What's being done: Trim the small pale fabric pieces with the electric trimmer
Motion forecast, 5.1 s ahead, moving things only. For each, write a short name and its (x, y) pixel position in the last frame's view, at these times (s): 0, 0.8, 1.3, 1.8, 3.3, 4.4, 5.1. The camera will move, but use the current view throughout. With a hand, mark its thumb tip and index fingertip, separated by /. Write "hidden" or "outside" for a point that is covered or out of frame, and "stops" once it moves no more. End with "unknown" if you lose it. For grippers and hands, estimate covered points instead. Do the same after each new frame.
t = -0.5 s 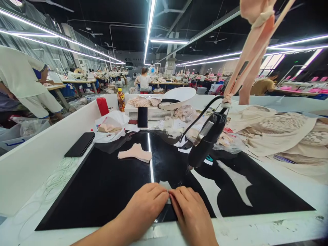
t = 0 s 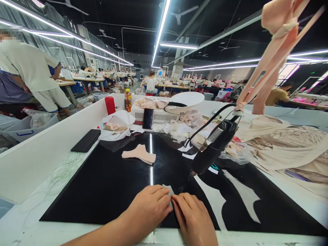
black electric trimmer: (214, 148) (214, 148) (214, 148) (209, 144) (205, 154) (204, 155) (208, 156)
small sheer pale fabric piece: (169, 195) (169, 193) (177, 204) hidden (177, 205) stops
right hand: (176, 203)/(172, 200) (176, 203)/(172, 200) (207, 181)/(218, 171) (192, 146)/(197, 142) (185, 156)/(196, 152) (182, 155)/(193, 151) (187, 156)/(197, 152)

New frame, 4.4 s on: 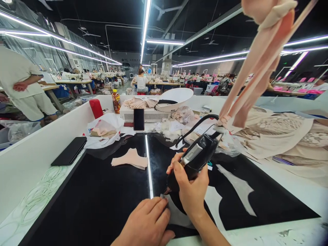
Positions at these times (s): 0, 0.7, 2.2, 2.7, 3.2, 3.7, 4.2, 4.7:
black electric trimmer: (195, 159) (200, 160) (249, 184) (242, 179) (240, 179) (240, 178) (240, 178) (248, 178)
small sheer pale fabric piece: (174, 212) (174, 213) (166, 207) stops
left hand: (178, 231)/(170, 213) (178, 232)/(170, 214) outside/(191, 227) outside/(193, 222) outside/(194, 223) outside/(192, 218) outside/(194, 220) outside/(194, 220)
right hand: (173, 159)/(184, 153) (178, 160)/(189, 154) (215, 179)/(224, 179) (212, 176)/(221, 174) (210, 176)/(220, 175) (210, 176)/(219, 176) (210, 175)/(221, 175) (215, 174)/(224, 171)

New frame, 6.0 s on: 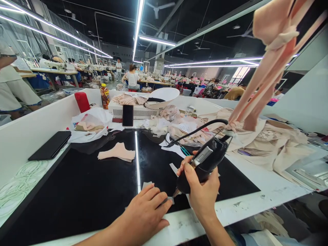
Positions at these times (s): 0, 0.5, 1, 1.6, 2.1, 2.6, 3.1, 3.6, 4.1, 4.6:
black electric trimmer: (204, 161) (210, 166) (209, 168) (209, 165) (198, 169) (167, 166) (153, 167) (152, 167) (155, 168) (155, 169)
small sheer pale fabric piece: (148, 191) (148, 191) (148, 191) (148, 191) (149, 196) (143, 201) (138, 206) (134, 208) stops
left hand: (170, 225)/(173, 204) (169, 225)/(173, 203) (169, 224)/(173, 203) (168, 222)/(174, 203) (132, 213)/(140, 196) (125, 214)/(129, 212) (124, 219)/(130, 205) (117, 210)/(127, 204) (116, 208)/(127, 206) (116, 211)/(128, 207)
right hand: (184, 161)/(190, 160) (188, 163)/(195, 162) (189, 166)/(197, 161) (187, 166)/(196, 161) (176, 171)/(184, 164) (145, 171)/(159, 159) (133, 172)/(145, 158) (132, 173)/(142, 163) (135, 176)/(146, 161) (134, 175)/(145, 162)

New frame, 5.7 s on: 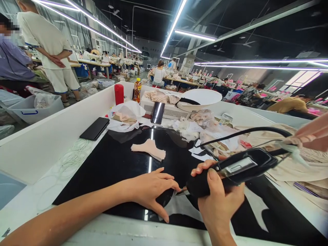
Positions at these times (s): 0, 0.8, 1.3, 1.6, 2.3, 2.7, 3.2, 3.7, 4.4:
black electric trimmer: (233, 172) (234, 176) (234, 180) (229, 181) (225, 186) (248, 185) (252, 181) (238, 174) (234, 176)
small sheer pale fabric piece: (180, 204) (181, 205) (179, 206) (178, 206) (172, 206) (179, 202) (171, 199) (171, 192) (169, 194)
left hand: (169, 225)/(184, 194) (170, 234)/(183, 194) (168, 234)/(184, 192) (167, 235)/(185, 192) (168, 237)/(186, 188) (166, 224)/(168, 206) (159, 187)/(157, 188) (168, 201)/(176, 189) (168, 227)/(179, 194)
right hand: (206, 165)/(221, 160) (204, 169)/(218, 162) (206, 175)/(217, 166) (201, 176)/(212, 167) (199, 181)/(207, 170) (219, 178)/(230, 169) (224, 172)/(235, 167) (214, 168)/(220, 167) (209, 170)/(219, 164)

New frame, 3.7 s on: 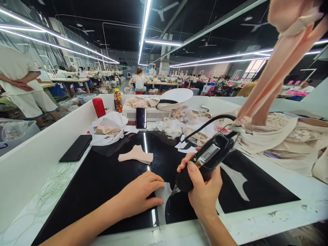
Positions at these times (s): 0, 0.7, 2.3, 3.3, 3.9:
black electric trimmer: (207, 159) (204, 162) (201, 179) (213, 157) (204, 166)
small sheer pale fabric piece: (163, 194) (162, 196) (161, 199) (170, 197) (169, 200)
left hand: (162, 204)/(167, 189) (165, 230)/(171, 193) (167, 232)/(175, 192) (159, 195)/(165, 198) (160, 203)/(169, 199)
right hand: (188, 160)/(194, 158) (184, 162)/(193, 154) (181, 182)/(188, 168) (196, 160)/(201, 158) (184, 164)/(192, 158)

